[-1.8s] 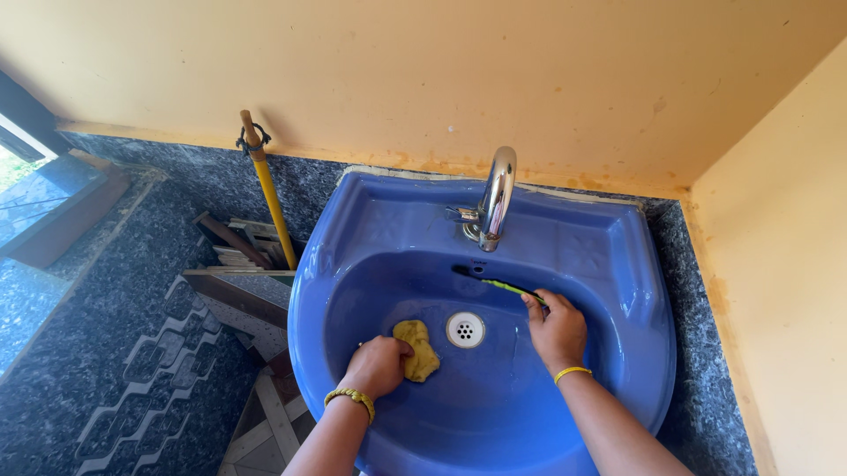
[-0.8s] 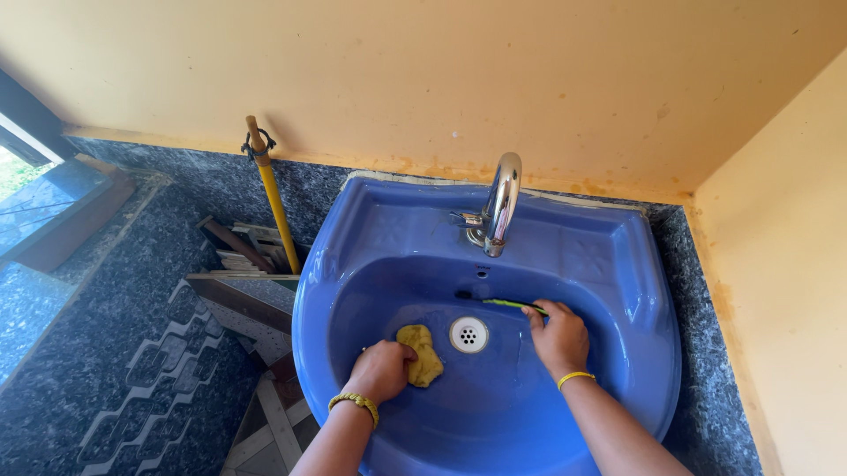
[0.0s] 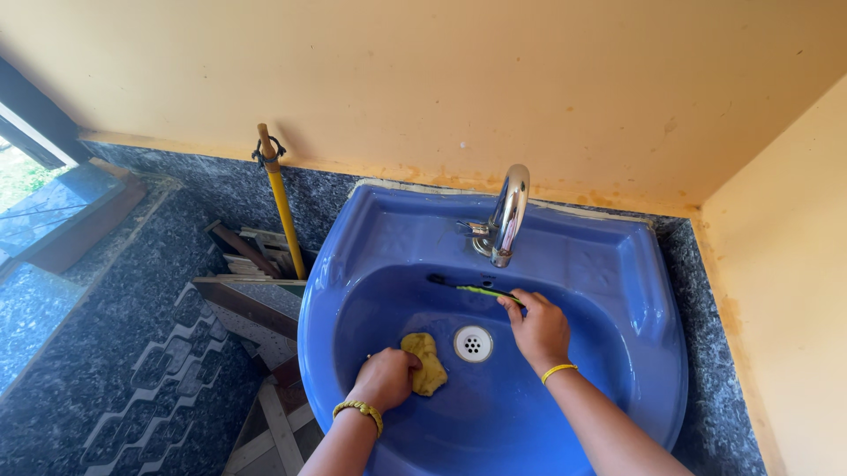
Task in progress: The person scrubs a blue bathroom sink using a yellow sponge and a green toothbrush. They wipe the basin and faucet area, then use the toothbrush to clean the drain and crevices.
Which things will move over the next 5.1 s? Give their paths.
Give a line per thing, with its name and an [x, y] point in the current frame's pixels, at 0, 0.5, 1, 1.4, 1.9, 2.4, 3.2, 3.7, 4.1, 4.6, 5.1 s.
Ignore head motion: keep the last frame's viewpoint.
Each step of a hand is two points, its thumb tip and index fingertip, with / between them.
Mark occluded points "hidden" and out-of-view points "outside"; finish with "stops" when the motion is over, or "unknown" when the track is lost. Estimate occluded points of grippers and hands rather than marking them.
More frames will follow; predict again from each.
green and black toothbrush: [478, 290] [479, 304] [455, 279] [452, 286] [493, 303] [535, 295] [502, 331] [521, 309] [522, 310] [552, 306] [523, 294]
right hand: [502, 301]/[512, 297] [493, 305]/[503, 299] [477, 289]/[489, 284] [474, 296]/[484, 291] [513, 305]/[523, 299] [558, 303]/[570, 298] [508, 336]/[496, 363] [531, 324]/[538, 317] [529, 329]/[523, 312] [563, 306]/[561, 298] [542, 293]/[540, 289]

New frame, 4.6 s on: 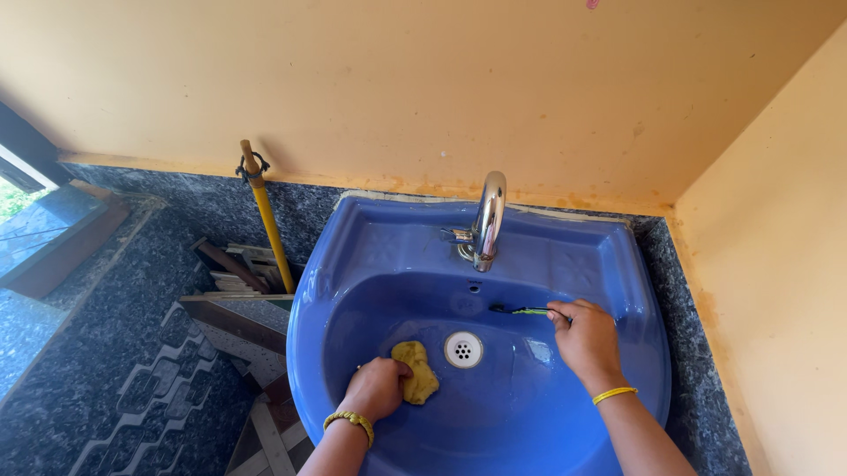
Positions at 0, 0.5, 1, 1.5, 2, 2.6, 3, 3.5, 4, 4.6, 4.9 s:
green and black toothbrush: [536, 311] [508, 300] [480, 304] [452, 296] [487, 281] [536, 282] [542, 283] [533, 268] [534, 288] [574, 284] [552, 306]
right hand: [547, 310]/[545, 303] [527, 298]/[524, 295] [486, 296]/[485, 294] [463, 292]/[465, 290] [505, 281]/[508, 275] [543, 269]/[539, 257] [545, 265]/[536, 260] [548, 258]/[546, 251] [547, 272]/[538, 269] [594, 273]/[585, 271] [568, 294]/[558, 291]

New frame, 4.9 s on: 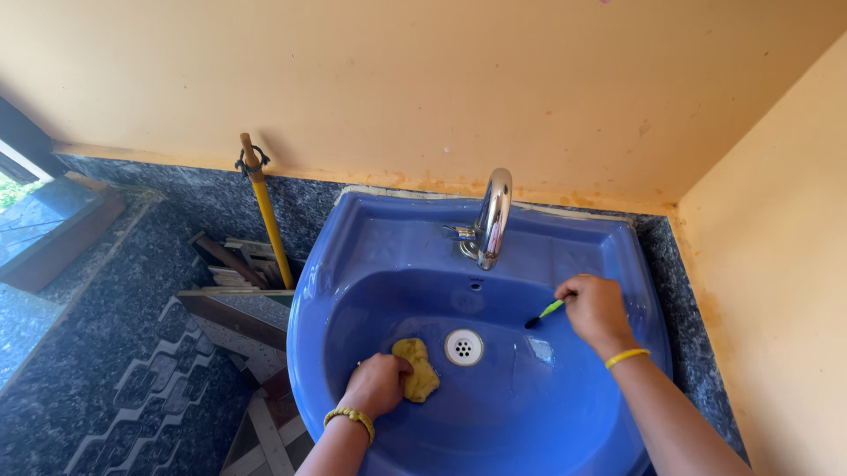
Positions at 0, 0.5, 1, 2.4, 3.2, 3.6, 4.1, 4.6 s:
green and black toothbrush: [555, 305] [568, 315] [527, 335] [459, 363] [433, 361] [467, 355] [499, 367] [519, 366]
yellow sponge: [416, 369] [415, 371] [414, 371] [408, 367] [396, 368] stops
left hand: [397, 377]/[410, 371] [399, 378]/[409, 373] [401, 378]/[409, 373] [415, 404]/[421, 381] [396, 398]/[403, 384] [393, 397]/[399, 384] stops
right hand: [570, 293]/[560, 291] [580, 307]/[572, 306] [537, 333]/[538, 339] [485, 363]/[488, 366] [451, 373]/[460, 379] [476, 374]/[486, 378] [507, 401]/[511, 398] [531, 388]/[539, 393]

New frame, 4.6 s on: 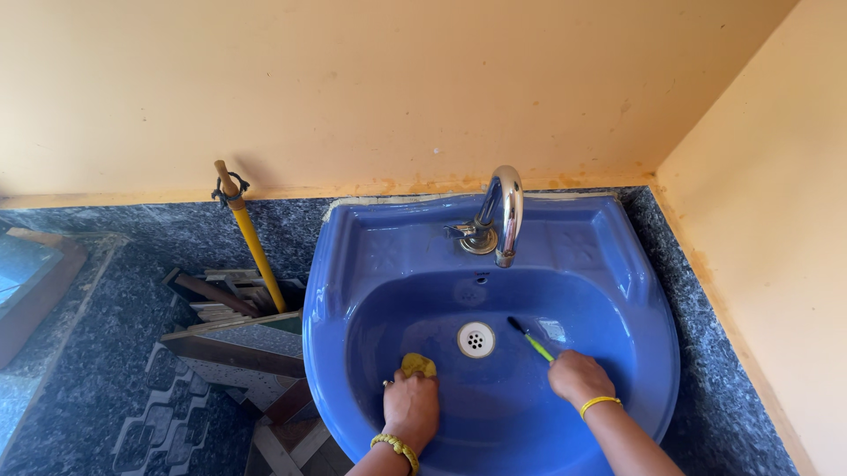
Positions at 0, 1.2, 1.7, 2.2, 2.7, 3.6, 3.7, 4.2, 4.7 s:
green and black toothbrush: [539, 348] [586, 339] [608, 327] [598, 288] [590, 281] [550, 273] [533, 280] [538, 278] [495, 264]
right hand: [555, 367]/[562, 370] [614, 351]/[614, 353] [639, 322]/[646, 318] [614, 285]/[631, 273] [606, 272]/[619, 263] [561, 269]/[567, 263] [549, 276]/[554, 270] [546, 270]/[550, 265] [520, 258]/[524, 250]

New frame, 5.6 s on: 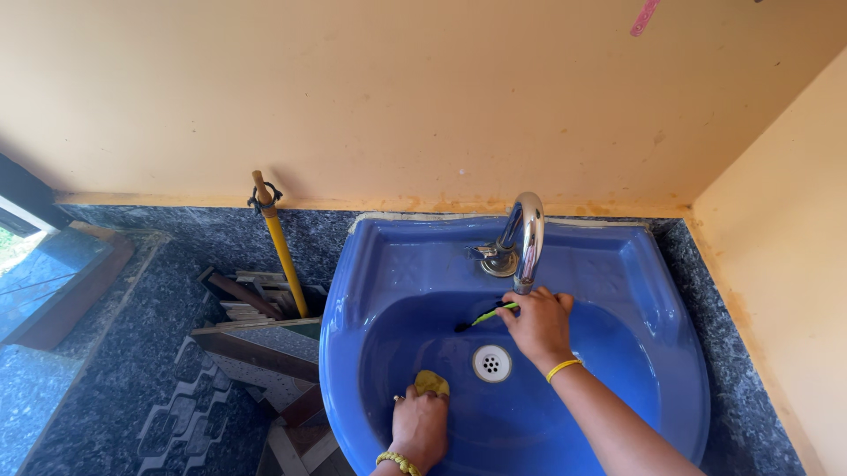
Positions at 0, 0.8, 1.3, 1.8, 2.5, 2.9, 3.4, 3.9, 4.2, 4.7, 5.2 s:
green and black toothbrush: [488, 315] [522, 304] [504, 304] [541, 315] [557, 293] [596, 287] [605, 288] [553, 301] [576, 301] [552, 312] [547, 315]
right hand: [499, 310]/[508, 303] [532, 317]/[541, 327] [517, 328]/[523, 351] [558, 341]/[563, 366] [575, 316]/[583, 330] [594, 312]/[600, 331] [612, 311]/[622, 325] [567, 326]/[573, 356] [583, 328]/[587, 357] [567, 337]/[574, 364] [558, 339]/[567, 370]

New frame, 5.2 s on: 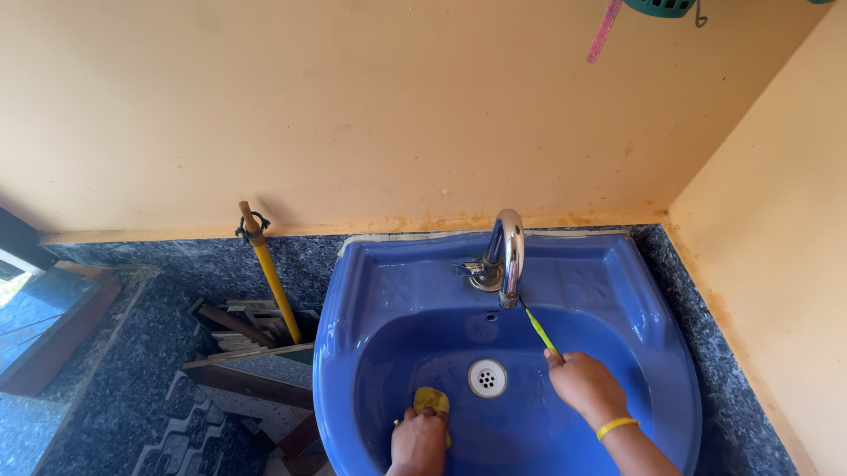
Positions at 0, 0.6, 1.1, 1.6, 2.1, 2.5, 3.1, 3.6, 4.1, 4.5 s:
green and black toothbrush: [535, 325] [530, 308] [527, 301] [528, 301] [537, 314] [529, 338] [525, 335] [491, 331] [487, 313] [464, 322]
right hand: [548, 348]/[559, 378] [540, 330]/[552, 356] [532, 318]/[546, 345] [534, 320]/[548, 350] [548, 338]/[558, 368] [543, 359]/[556, 388] [534, 359]/[541, 391] [504, 357]/[515, 389] [494, 337]/[504, 367] [483, 339]/[494, 372]

